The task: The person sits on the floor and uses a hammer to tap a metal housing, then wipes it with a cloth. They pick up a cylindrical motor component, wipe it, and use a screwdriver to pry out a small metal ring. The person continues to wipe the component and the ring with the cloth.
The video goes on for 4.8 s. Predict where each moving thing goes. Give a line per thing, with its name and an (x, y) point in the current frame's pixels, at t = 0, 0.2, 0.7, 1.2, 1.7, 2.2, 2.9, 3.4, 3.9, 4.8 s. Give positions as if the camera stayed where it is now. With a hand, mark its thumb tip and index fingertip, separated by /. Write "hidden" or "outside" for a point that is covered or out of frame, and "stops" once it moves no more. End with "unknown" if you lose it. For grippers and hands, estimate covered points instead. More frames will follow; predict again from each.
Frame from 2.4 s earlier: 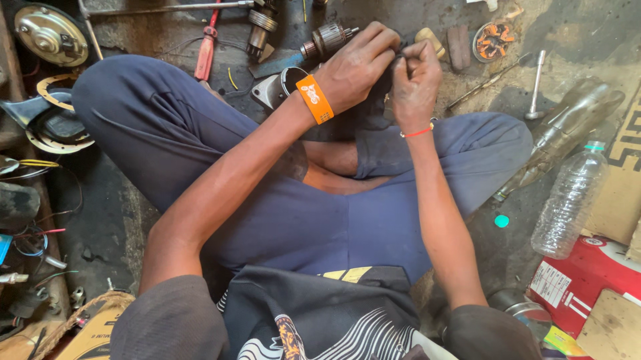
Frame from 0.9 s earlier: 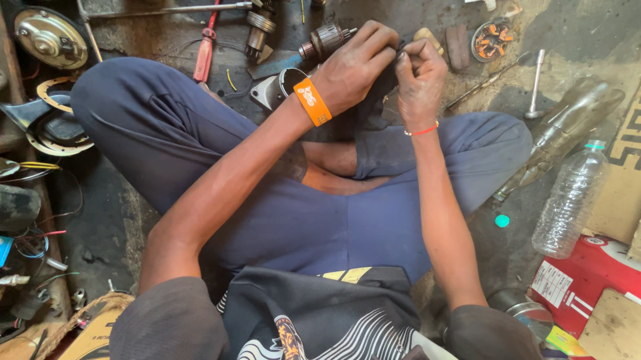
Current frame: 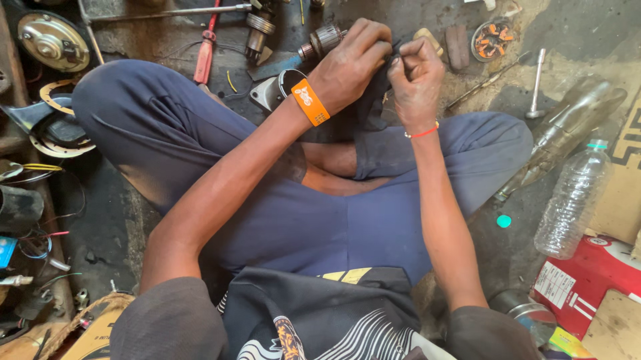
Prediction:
dark cloth rag: (375, 98) (376, 98) (375, 93) (378, 90) (385, 75) (381, 76) (373, 84) (363, 76) (373, 71) (364, 84)
small metal gear: hidden hidden hidden (393, 53) (386, 31) (387, 40) (379, 53) hidden hidden hidden
left hand: (378, 67)/(387, 50) (379, 74)/(390, 56) (381, 62)/(389, 46) (388, 62)/(386, 48) (381, 35)/(383, 31) (384, 51)/(389, 39) (378, 58)/(370, 49) unknown
right hand: (395, 60)/(401, 59) (398, 55)/(402, 60) (395, 55)/(398, 52) (407, 48)/(402, 53) (431, 41)/(421, 40) (412, 49)/(405, 41) (385, 58)/(382, 54) (374, 71)/(377, 64) (397, 59)/(394, 34) (389, 61)/(380, 40)

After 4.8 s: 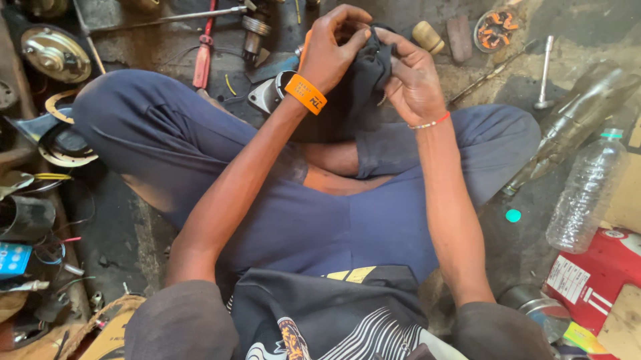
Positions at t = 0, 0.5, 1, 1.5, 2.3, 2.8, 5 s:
dark cloth rag: (365, 80) (376, 91) (368, 80) (378, 83) (371, 79) (369, 83) (381, 64)
small metal gear: hidden hidden hidden (385, 55) (385, 31) hidden hidden
left hand: (370, 34)/(368, 21) (390, 69)/(393, 27) (377, 54)/(374, 36) (389, 60)/(383, 37) (384, 40)/(384, 26) (377, 41)/(377, 35) unknown
right hand: (388, 55)/(379, 34) (394, 52)/(388, 51) (394, 54)/(378, 25) (400, 48)/(404, 37) (391, 54)/(388, 28) (387, 49)/(388, 44) (412, 37)/(400, 33)

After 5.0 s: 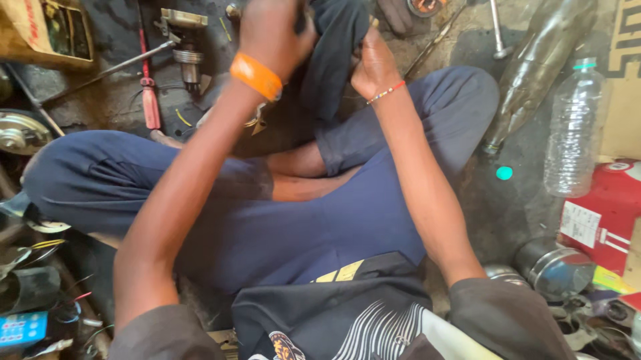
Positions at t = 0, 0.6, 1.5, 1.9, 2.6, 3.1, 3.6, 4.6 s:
dark cloth rag: (330, 55) (327, 70) (329, 63) (329, 67) (328, 64) (325, 67) (320, 67) (316, 70)
right hand: (352, 19)/(339, 19) (322, 50)/(315, 41) (334, 36)/(325, 26) (337, 44)/(322, 38) (328, 41)/(317, 33) (322, 40)/(314, 36) (319, 43)/(315, 44) (319, 47)/(310, 52)

